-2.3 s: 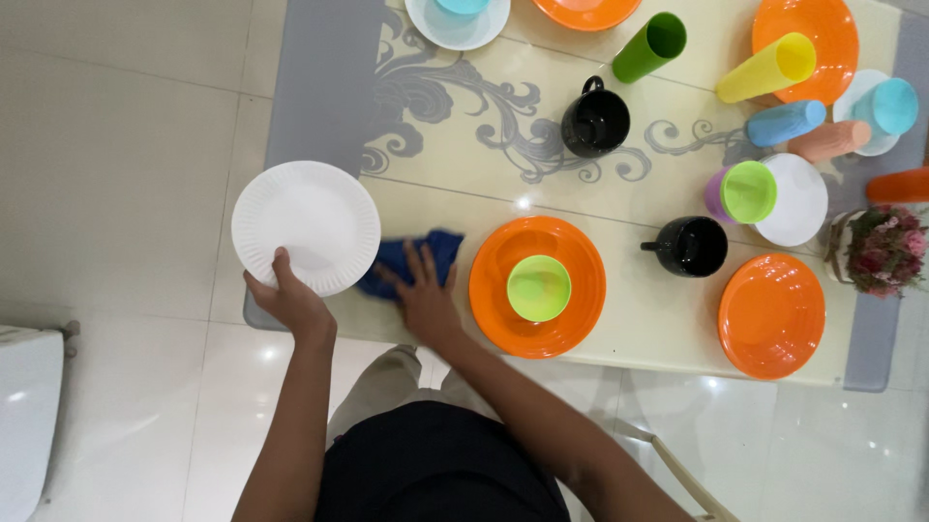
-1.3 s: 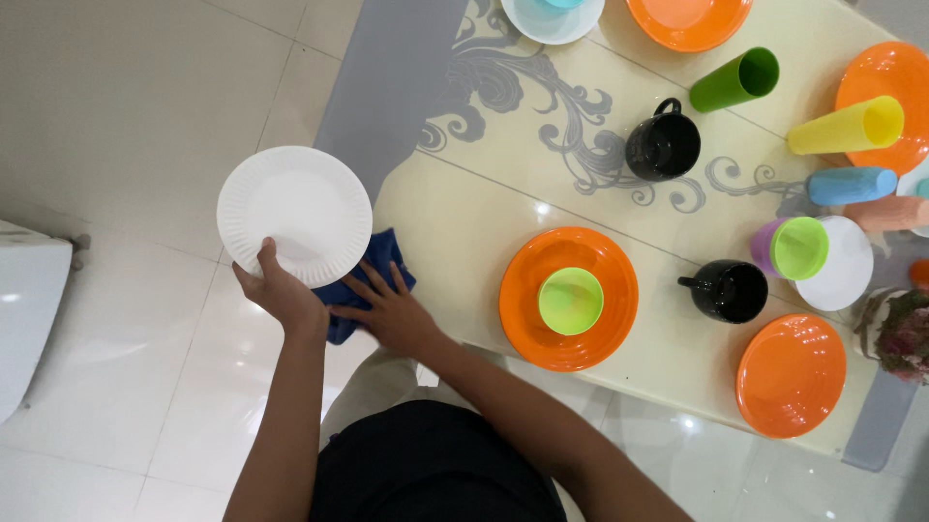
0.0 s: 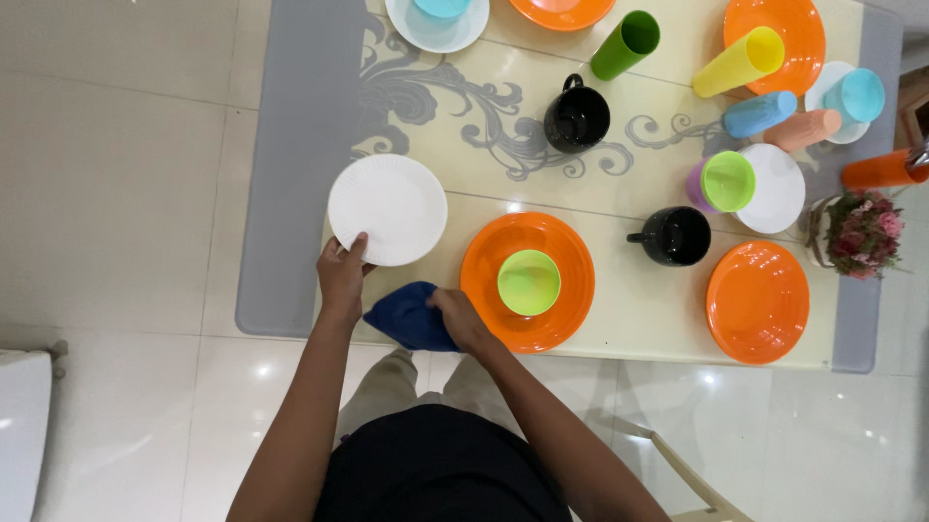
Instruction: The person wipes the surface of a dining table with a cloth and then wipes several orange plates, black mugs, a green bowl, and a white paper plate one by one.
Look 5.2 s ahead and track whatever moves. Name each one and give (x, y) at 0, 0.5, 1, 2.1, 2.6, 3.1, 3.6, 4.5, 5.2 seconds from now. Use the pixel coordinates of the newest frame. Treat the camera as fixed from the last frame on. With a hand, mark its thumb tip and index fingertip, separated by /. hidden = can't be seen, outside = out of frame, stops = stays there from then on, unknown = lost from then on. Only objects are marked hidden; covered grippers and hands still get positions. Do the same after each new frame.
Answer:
dark blue cloth: (411, 316) (406, 304) (404, 312) (482, 352) (594, 396) (583, 379) (630, 315) (574, 287) (491, 316)
lime green bowl: (528, 283) (528, 283) (528, 283) (528, 283) (528, 283) (529, 280) (529, 271) (510, 273) (431, 245)
left hand: (363, 235)/(360, 229) (374, 247)/(364, 240) (373, 248)/(351, 237) (380, 259)/(342, 239) (538, 294)/(507, 277) (521, 286)/(508, 293) (544, 300)/(549, 305) (534, 286)/(522, 269) (407, 258)/(395, 256)
right hand: (430, 298)/(430, 310) (419, 263)/(414, 275) (419, 272)/(414, 282) (502, 310)/(481, 319) (593, 332)/(567, 352) (582, 332)/(559, 346) (679, 302)/(636, 283) (571, 290)/(566, 265) (494, 295)/(484, 288)

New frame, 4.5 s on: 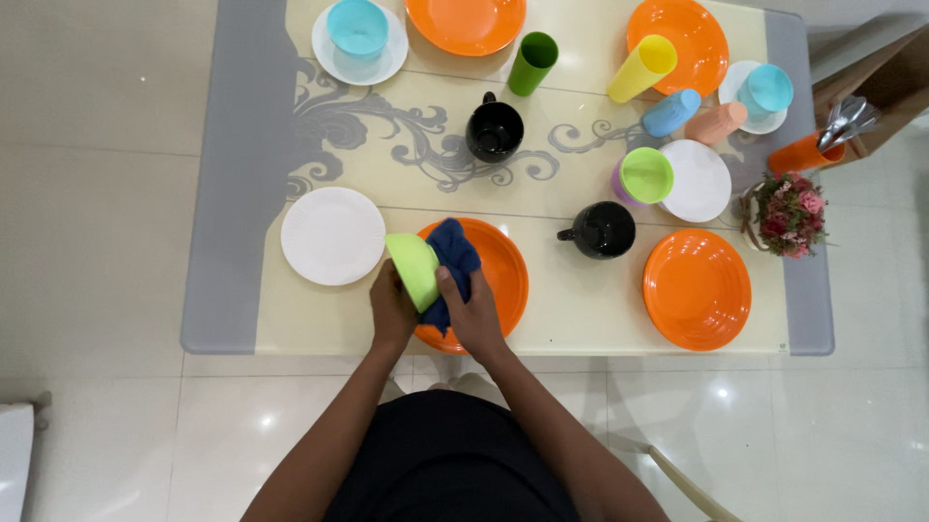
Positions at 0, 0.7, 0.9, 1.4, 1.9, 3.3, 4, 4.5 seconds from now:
dark blue cloth: (451, 268) (399, 312) (379, 307) (371, 279) (372, 279) (477, 308) (544, 342) (533, 342)
lime green bowl: (414, 270) (342, 252) (327, 246) (323, 229) (324, 231) (342, 239) stops
left hand: (425, 276)/(416, 262) (309, 263)/(303, 264) (293, 252)/(289, 256) (294, 239)/(294, 237) (300, 244)/(291, 239) (474, 316)/(462, 290) (539, 326)/(526, 312) (539, 331)/(525, 313)
right hand: (441, 270)/(447, 251) (399, 291)/(392, 286) (354, 262)/(365, 266) (342, 240)/(358, 243) (344, 240)/(360, 243) (492, 305)/(500, 274) (563, 342)/(548, 322) (546, 340)/(537, 321)

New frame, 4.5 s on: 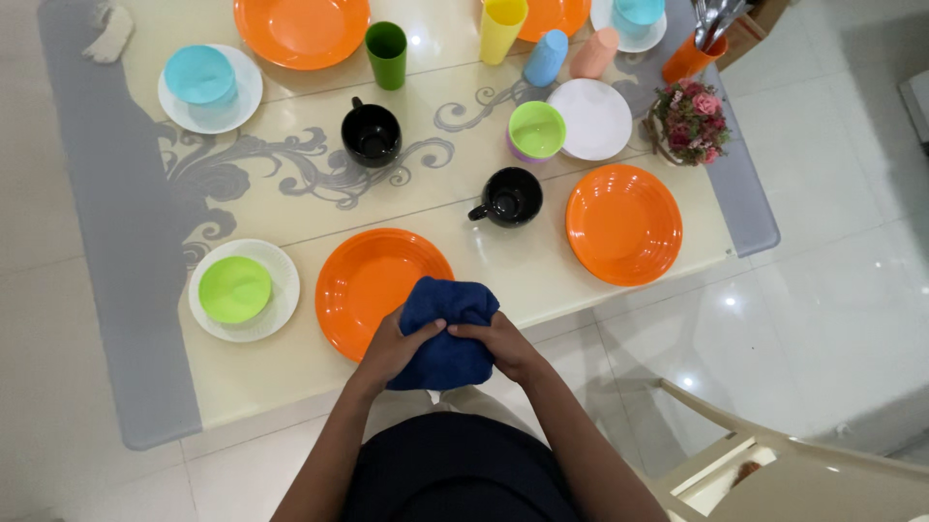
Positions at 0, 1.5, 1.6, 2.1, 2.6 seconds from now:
dark blue cloth: (444, 334) (462, 269) (459, 269) (443, 272) (437, 274)
black mug: (511, 197) (511, 206) (508, 206) (499, 185) (481, 190)
left hand: (442, 322)/(434, 306) (455, 250)/(438, 246) (452, 247)/(436, 245) (434, 249)/(421, 246) (429, 253)/(415, 251)
right hand: (451, 329)/(448, 310) (520, 234)/(544, 187) (518, 232)/(541, 186) (493, 211)/(531, 183) (484, 220)/(496, 210)

